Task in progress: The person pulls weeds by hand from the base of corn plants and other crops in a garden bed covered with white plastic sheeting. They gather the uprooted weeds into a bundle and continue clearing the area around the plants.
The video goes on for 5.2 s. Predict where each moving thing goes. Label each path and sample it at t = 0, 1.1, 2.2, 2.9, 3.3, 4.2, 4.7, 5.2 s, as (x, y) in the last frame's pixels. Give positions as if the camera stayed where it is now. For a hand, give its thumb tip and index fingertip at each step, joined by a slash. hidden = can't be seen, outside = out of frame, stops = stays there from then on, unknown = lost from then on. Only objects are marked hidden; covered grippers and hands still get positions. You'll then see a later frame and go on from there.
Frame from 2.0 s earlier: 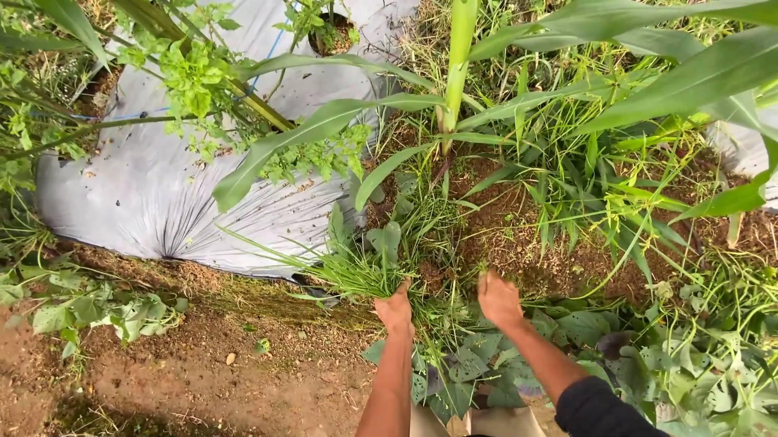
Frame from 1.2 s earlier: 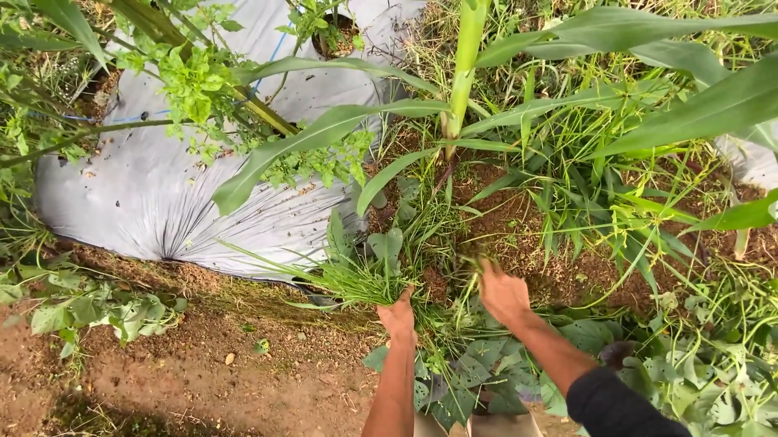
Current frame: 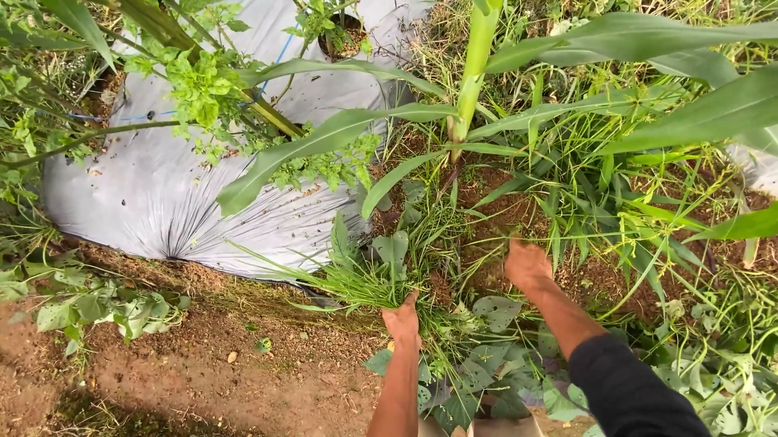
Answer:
bundle of green grassy weeds: (374, 286) (371, 289) (376, 291) (366, 288) (366, 276) stops
left hand: (420, 292)/(393, 309) (426, 300)/(407, 301) (393, 309)/(413, 303) (413, 286)/(386, 306) (411, 285)/(389, 287) (413, 286)/(389, 289) (410, 286)/(387, 286) (412, 285)/(380, 292)
right hand: (513, 266)/(512, 249) (466, 238)/(464, 224) (450, 235)/(451, 214) (442, 232)/(448, 210) (435, 232)/(436, 214) (445, 224)/(448, 222) (462, 205)/(458, 207) (456, 233)/(450, 216)

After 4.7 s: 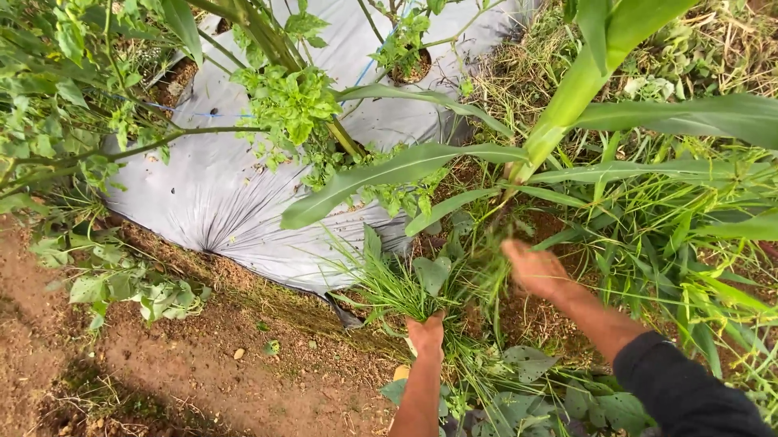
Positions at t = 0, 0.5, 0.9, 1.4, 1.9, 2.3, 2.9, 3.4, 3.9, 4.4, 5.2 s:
bundle of green grassy weeds: (404, 294) (404, 296) (404, 292) (406, 294) (406, 293) (406, 292) (408, 290) (407, 289) (412, 289) (412, 291) (383, 321)
small tuft of grass: (492, 267) (482, 258) (470, 241) (481, 237) (467, 247) (460, 231) (492, 266) (492, 249) (545, 281) (527, 279) hidden
left hand: (446, 317)/(421, 313) (447, 316)/(412, 318) (445, 313)/(408, 319) (443, 312)/(407, 317) (445, 307)/(407, 316) (446, 310)/(407, 316) (445, 313)/(407, 316) (444, 312)/(406, 317) (448, 317)/(424, 311) (446, 312)/(408, 316) (419, 343)/(396, 344)
right hand: (517, 245)/(510, 246) (500, 271)/(495, 252) (482, 250)/(477, 216) (485, 249)/(494, 219) (485, 254)/(482, 238) (483, 234)/(468, 206) (509, 284)/(513, 266) (512, 255)/(518, 238) (555, 304)/(578, 292) (540, 309)/(547, 302) (432, 343)/(432, 334)

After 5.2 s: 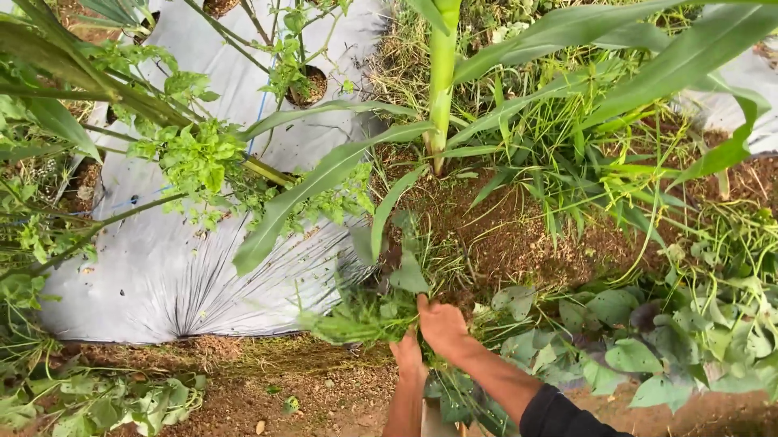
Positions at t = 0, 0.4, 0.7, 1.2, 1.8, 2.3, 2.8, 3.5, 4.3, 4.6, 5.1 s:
bundle of green grassy weeds: (374, 323) (364, 369) (386, 375) (494, 376) (601, 396) (634, 418) (670, 424) outside outside outside outside
left hand: (415, 328)/(396, 339) (395, 374)/(400, 375) (417, 385)/(398, 390) (518, 408)/(534, 388) outside outside outside outside outside outside outside
right hand: (425, 321)/(423, 314) (397, 358)/(396, 345) (440, 400)/(432, 357) outside/(570, 381) outside/(677, 420) outside outside outside outside outside outside

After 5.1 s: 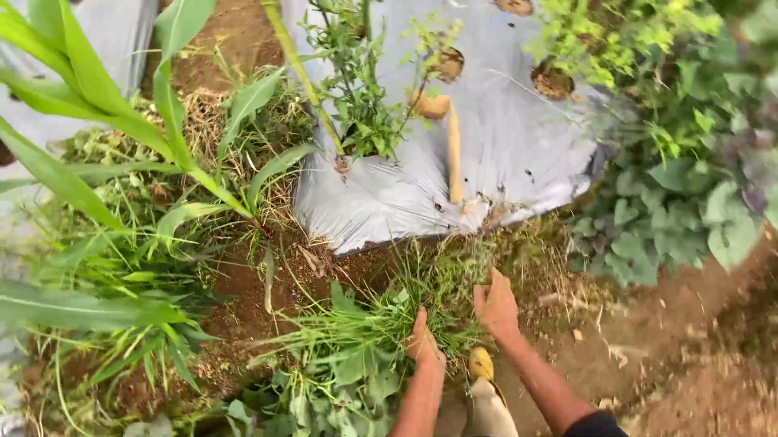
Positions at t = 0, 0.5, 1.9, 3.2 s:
bundle of green grassy weeds: (379, 325) (407, 318) (426, 299) (411, 312)
small hand hoe with wooden handle: (452, 140) (452, 140) (469, 120) (473, 258)
left hand: (426, 305)/(426, 316) (448, 283)/(448, 306) (439, 264)/(446, 286) (435, 289)/(439, 304)
right hand: (473, 283)/(482, 266) (451, 286)/(438, 285) (478, 148)/(482, 156) (491, 276)/(494, 268)

